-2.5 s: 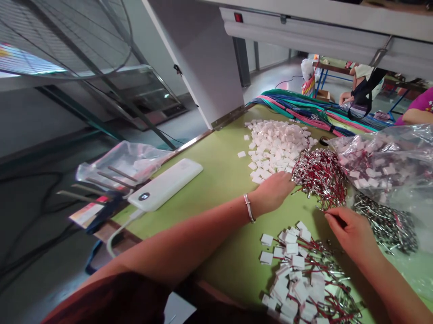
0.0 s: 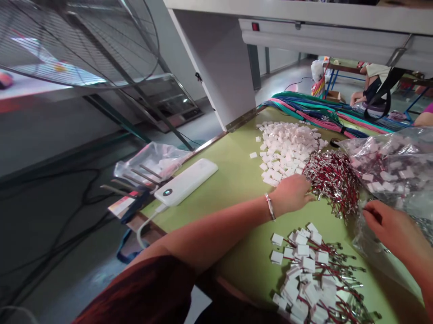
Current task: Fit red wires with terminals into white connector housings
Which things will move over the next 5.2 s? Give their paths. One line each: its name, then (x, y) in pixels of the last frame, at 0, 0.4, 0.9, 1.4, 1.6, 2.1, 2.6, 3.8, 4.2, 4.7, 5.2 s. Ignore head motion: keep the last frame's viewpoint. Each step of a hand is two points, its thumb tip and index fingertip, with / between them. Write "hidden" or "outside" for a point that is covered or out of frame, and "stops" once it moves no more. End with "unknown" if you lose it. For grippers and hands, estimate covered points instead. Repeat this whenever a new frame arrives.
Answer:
red wire with metal terminals: hidden (311, 194) (322, 209) (331, 210) (331, 212) (331, 225) (330, 214) (337, 217) (334, 215) (332, 218) (334, 219)
white connector housing: hidden hidden hidden hidden hidden hidden hidden (314, 192) (325, 210) (323, 212) (328, 217)
left hand: (313, 195)/(306, 195) (307, 198)/(300, 205) (309, 210)/(304, 216) (323, 211)/(323, 221) (326, 214)/(320, 224) (320, 224)/(320, 228) (323, 211)/(328, 214) (314, 190)/(316, 191) (326, 211)/(330, 207) (326, 214)/(326, 213) (330, 216)/(331, 214)

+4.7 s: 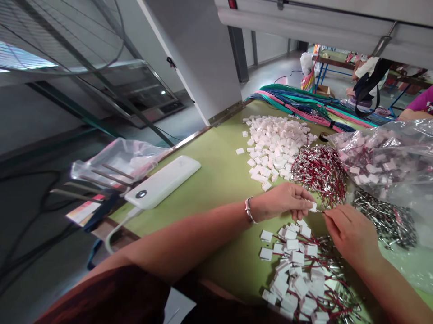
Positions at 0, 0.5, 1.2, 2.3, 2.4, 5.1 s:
white connector housing: hidden hidden (289, 200) (311, 204) (310, 204) hidden
left hand: (315, 209)/(315, 208) (319, 210)/(320, 208) (289, 208)/(289, 200) (317, 200)/(313, 206) (316, 199)/(311, 206) unknown
right hand: (327, 215)/(325, 222) (325, 217)/(322, 223) (364, 215)/(363, 220) (329, 213)/(325, 212) (333, 211)/(329, 211) (347, 220)/(340, 213)

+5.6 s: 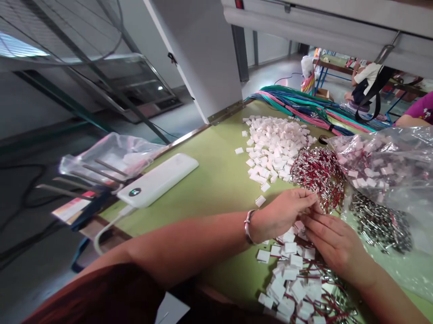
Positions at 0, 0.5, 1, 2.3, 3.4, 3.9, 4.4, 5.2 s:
red wire with metal terminals: hidden (327, 207) (320, 216) (325, 212) (320, 220) hidden hidden hidden
white connector housing: hidden hidden hidden (304, 199) (314, 220) hidden hidden hidden
left hand: (320, 197)/(317, 209) (318, 207)/(315, 218) (304, 215)/(309, 220) (309, 195)/(309, 198) (317, 220)/(315, 220) (304, 194)/(288, 204) (270, 203)/(264, 200) (314, 215)/(328, 212)
right hand: (313, 237)/(300, 233) (337, 210)/(331, 205) (325, 220)/(320, 224) (329, 213)/(326, 215) (323, 223)/(325, 236) (354, 208)/(357, 213) (357, 204)/(358, 208) (321, 217)/(327, 227)

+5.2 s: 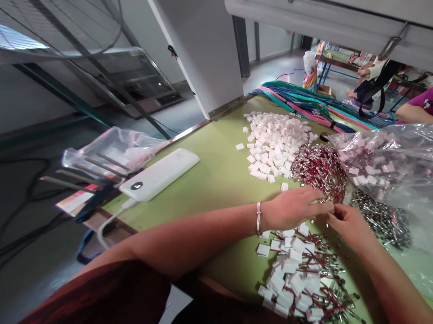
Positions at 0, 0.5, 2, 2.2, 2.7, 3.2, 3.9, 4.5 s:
red wire with metal terminals: hidden (320, 211) (317, 212) (322, 212) (320, 214) (321, 214) (319, 224) (321, 213)
white connector housing: hidden hidden hidden (285, 187) (290, 184) (307, 196) (311, 207) (316, 204)
left hand: (314, 211)/(328, 208) (312, 198)/(313, 200) (313, 199)/(313, 205) (298, 179)/(287, 183) (293, 190)/(294, 184) (311, 202)/(310, 196) (311, 211)/(314, 210) (320, 209)/(318, 208)
right hand: (321, 214)/(326, 223) (329, 205)/(323, 202) (324, 215)/(315, 208) (330, 208)/(324, 204) (325, 211)/(322, 214) (327, 211)/(324, 221) (318, 222)/(324, 239) (324, 214)/(329, 229)

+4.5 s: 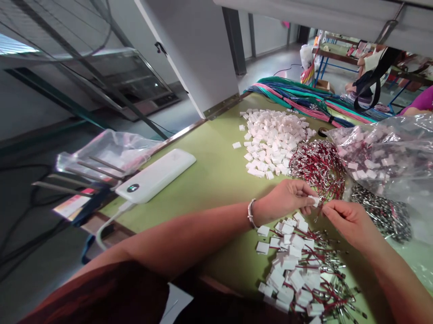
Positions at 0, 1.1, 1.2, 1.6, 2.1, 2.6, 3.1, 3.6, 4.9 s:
red wire with metal terminals: (320, 210) (324, 204) (324, 201) hidden hidden hidden hidden hidden hidden
red wire with metal terminals: hidden hidden hidden hidden (315, 193) (318, 200) (317, 203) (317, 208) (320, 203)
left hand: (319, 205)/(316, 204) (319, 205)/(330, 201) (320, 208)/(332, 203) (305, 178)/(314, 177) (310, 193)/(304, 205) (312, 203)/(308, 212) (311, 206)/(308, 216) (302, 211)/(304, 216) (278, 179)/(273, 178)
right hand: (323, 210)/(328, 225) (326, 209)/(319, 209) (328, 204)/(323, 203) (365, 196)/(363, 197) (355, 200)/(353, 202) (322, 207)/(315, 206) (323, 209)/(317, 210) (321, 214)/(314, 219) (327, 208)/(322, 207)

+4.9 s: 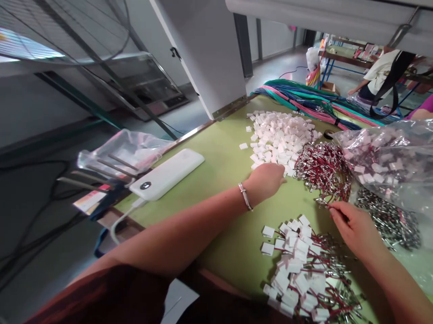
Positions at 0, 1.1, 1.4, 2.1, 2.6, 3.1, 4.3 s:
red wire with metal terminals: (325, 206) (323, 207) (325, 212) (329, 224) hidden hidden hidden
white connector housing: hidden (314, 200) (317, 205) (320, 218) hidden hidden hidden
left hand: (283, 181)/(278, 179) (316, 202)/(319, 201) (317, 208)/(322, 209) (323, 229)/(326, 227) (312, 189)/(306, 200) (325, 201)/(321, 210) (318, 187)/(320, 195)
right hand: (333, 211)/(327, 211) (331, 214)/(325, 213) (328, 215)/(330, 229) (334, 219)/(339, 232) (327, 206)/(325, 208) (322, 216)/(313, 212) (340, 202)/(338, 209)

